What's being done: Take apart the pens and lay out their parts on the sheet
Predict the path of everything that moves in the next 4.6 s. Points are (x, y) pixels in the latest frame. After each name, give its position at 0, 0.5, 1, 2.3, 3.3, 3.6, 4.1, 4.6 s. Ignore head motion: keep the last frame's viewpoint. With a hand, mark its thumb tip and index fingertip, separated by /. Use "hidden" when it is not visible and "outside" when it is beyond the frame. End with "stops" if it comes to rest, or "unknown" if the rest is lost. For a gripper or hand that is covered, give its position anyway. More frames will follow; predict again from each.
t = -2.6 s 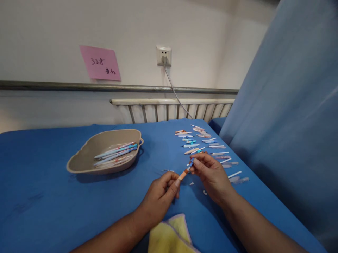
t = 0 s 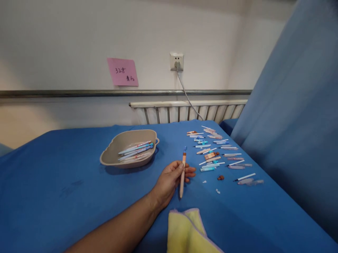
peach pen with blue top: (183, 174) (183, 171) (151, 135) (150, 141) (136, 150) stops
left hand: (185, 164)/(187, 168) (184, 162)/(186, 166) (152, 137)/(154, 140) (156, 144)/(155, 143) (193, 179)/(194, 171) (187, 182)/(188, 180) (196, 173)/(199, 170) (195, 166)/(195, 164)

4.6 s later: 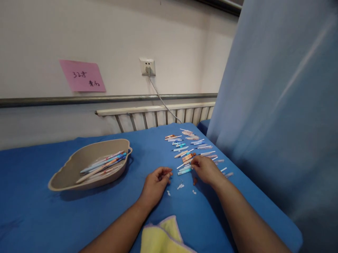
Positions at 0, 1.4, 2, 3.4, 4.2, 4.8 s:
light blue upper pen barrel with teal end: (184, 171) (184, 171) (183, 177) (174, 172) (167, 166) (164, 173)
white ink refill: hidden hidden (187, 164) (191, 169) (183, 176) (181, 182)
left hand: (171, 175)/(172, 172) (177, 181)/(185, 176) (176, 179)/(180, 177) (172, 175)/(173, 176) (166, 164)/(165, 166) (163, 166)/(162, 169)
right hand: (194, 165)/(191, 166) (197, 163)/(195, 164) (200, 170)/(193, 167) (196, 176)/(197, 174) (186, 178)/(185, 178) (186, 183)/(185, 185)

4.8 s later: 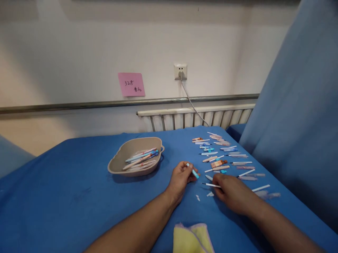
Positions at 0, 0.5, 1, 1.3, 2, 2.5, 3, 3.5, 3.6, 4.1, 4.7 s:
beige plastic tray of pens: (136, 156) (136, 154) (149, 160) stops
light blue upper pen barrel with teal end: (193, 171) (185, 178) (175, 185) (168, 191) (195, 187) (191, 183) (187, 180) stops
white ink refill: (212, 186) (211, 182) (211, 183) (211, 181) (212, 176) (214, 176) (212, 176) (213, 179) (213, 179) (210, 181) (207, 180)
left hand: (195, 165)/(193, 168) (159, 168)/(156, 164) (157, 180)/(160, 184) (178, 186)/(179, 180) (207, 188)/(209, 189) (205, 183)/(205, 185) (201, 179)/(201, 178) (201, 179)/(201, 179) (201, 179)/(201, 179) (204, 182)/(203, 181) (203, 182)/(203, 179)
right hand: (217, 187)/(216, 189) (214, 186)/(214, 190) (212, 186)/(214, 192) (212, 186)/(216, 192) (210, 183)/(213, 184) (212, 183)/(213, 183) (216, 178)/(218, 184) (218, 180)/(218, 185) (218, 181)/(218, 185) (214, 184)/(214, 187) (215, 185)/(202, 179)

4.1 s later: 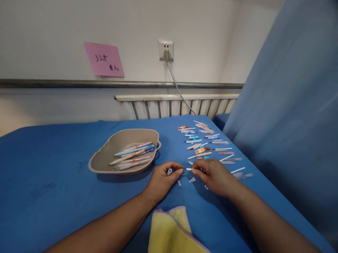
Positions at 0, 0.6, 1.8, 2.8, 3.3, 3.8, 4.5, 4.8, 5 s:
light blue upper pen barrel with teal end: (170, 171) (168, 169) (195, 172) (198, 177) stops
light blue tapered lower pen barrel: hidden hidden (201, 166) (182, 164) (169, 164) (187, 194) (169, 164) (163, 160) (165, 161)
white ink refill: (190, 169) (186, 168) (207, 146) (200, 151) (191, 164) (190, 164) (189, 165) (188, 167) (187, 168)
left hand: (183, 170)/(184, 170) (183, 170)/(183, 167) (201, 177)/(203, 176) (189, 167)/(185, 165) (173, 165)/(169, 162) (187, 197)/(191, 195) (171, 163)/(169, 163) (166, 160)/(163, 161) (167, 161)/(165, 160)
right hand: (194, 171)/(193, 175) (194, 172)/(182, 168) (210, 149)/(204, 143) (201, 154)/(195, 148) (193, 167)/(187, 162) (192, 167)/(185, 160) (191, 168)/(185, 162) (190, 170)/(183, 165) (190, 171)/(183, 167)

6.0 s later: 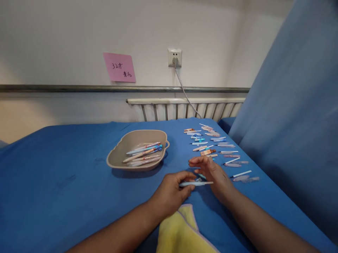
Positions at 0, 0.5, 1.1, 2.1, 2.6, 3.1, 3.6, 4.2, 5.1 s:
light blue tapered lower pen barrel: (190, 184) (195, 189) (184, 168) (185, 169) (184, 169) (186, 173) (188, 173) (188, 175) (185, 170)
white ink refill: (207, 183) (205, 186) (188, 163) (189, 164) (189, 165) (192, 168) (194, 169) (194, 172) (190, 166)
small white clicker piece: (198, 179) (198, 179) (198, 179) hidden hidden (197, 165) (199, 165) hidden hidden
left hand: (195, 187)/(199, 183) (201, 195)/(212, 189) (187, 166)/(187, 170) (187, 168)/(189, 170) (186, 168)/(188, 169) (191, 171)/(192, 171) (193, 173)/(193, 176) (193, 175)/(194, 175) (189, 170)/(189, 170)
right hand: (209, 159)/(193, 163) (210, 160)/(189, 166) (214, 170)/(215, 174) (202, 179)/(198, 181) (200, 171)/(197, 173) (199, 161)/(198, 163) (200, 160)/(201, 167) (201, 168)/(202, 174) (204, 181)/(204, 184)

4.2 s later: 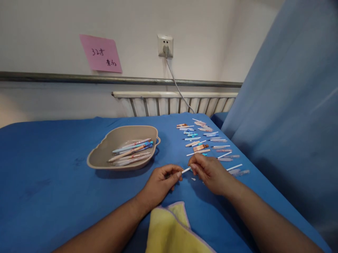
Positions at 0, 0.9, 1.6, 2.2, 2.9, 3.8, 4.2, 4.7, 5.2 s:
light blue tapered lower pen barrel: (180, 174) (176, 168) (176, 168) (175, 167) (178, 172) (179, 173) (179, 172) (177, 168) (176, 167)
white ink refill: (186, 170) (181, 164) (182, 165) (180, 163) (184, 168) (185, 170) (186, 168) (183, 163) (181, 161)
small white clicker piece: hidden hidden hidden hidden hidden hidden (190, 165) (187, 160) (185, 158)
left hand: (184, 174)/(185, 174) (180, 168)/(181, 168) (180, 169)/(181, 168) (179, 167)/(180, 167) (183, 172)/(184, 171) (183, 172)/(184, 173) (184, 172)/(185, 173) (181, 168)/(181, 170) (179, 166)/(180, 167)
right hand: (193, 166)/(194, 172) (196, 179)/(197, 182) (199, 174)/(198, 174) (197, 167)/(195, 168) (191, 165)/(189, 167) (188, 165)/(192, 167) (191, 160)/(194, 166) (200, 158)/(202, 160) (195, 168)/(194, 165)

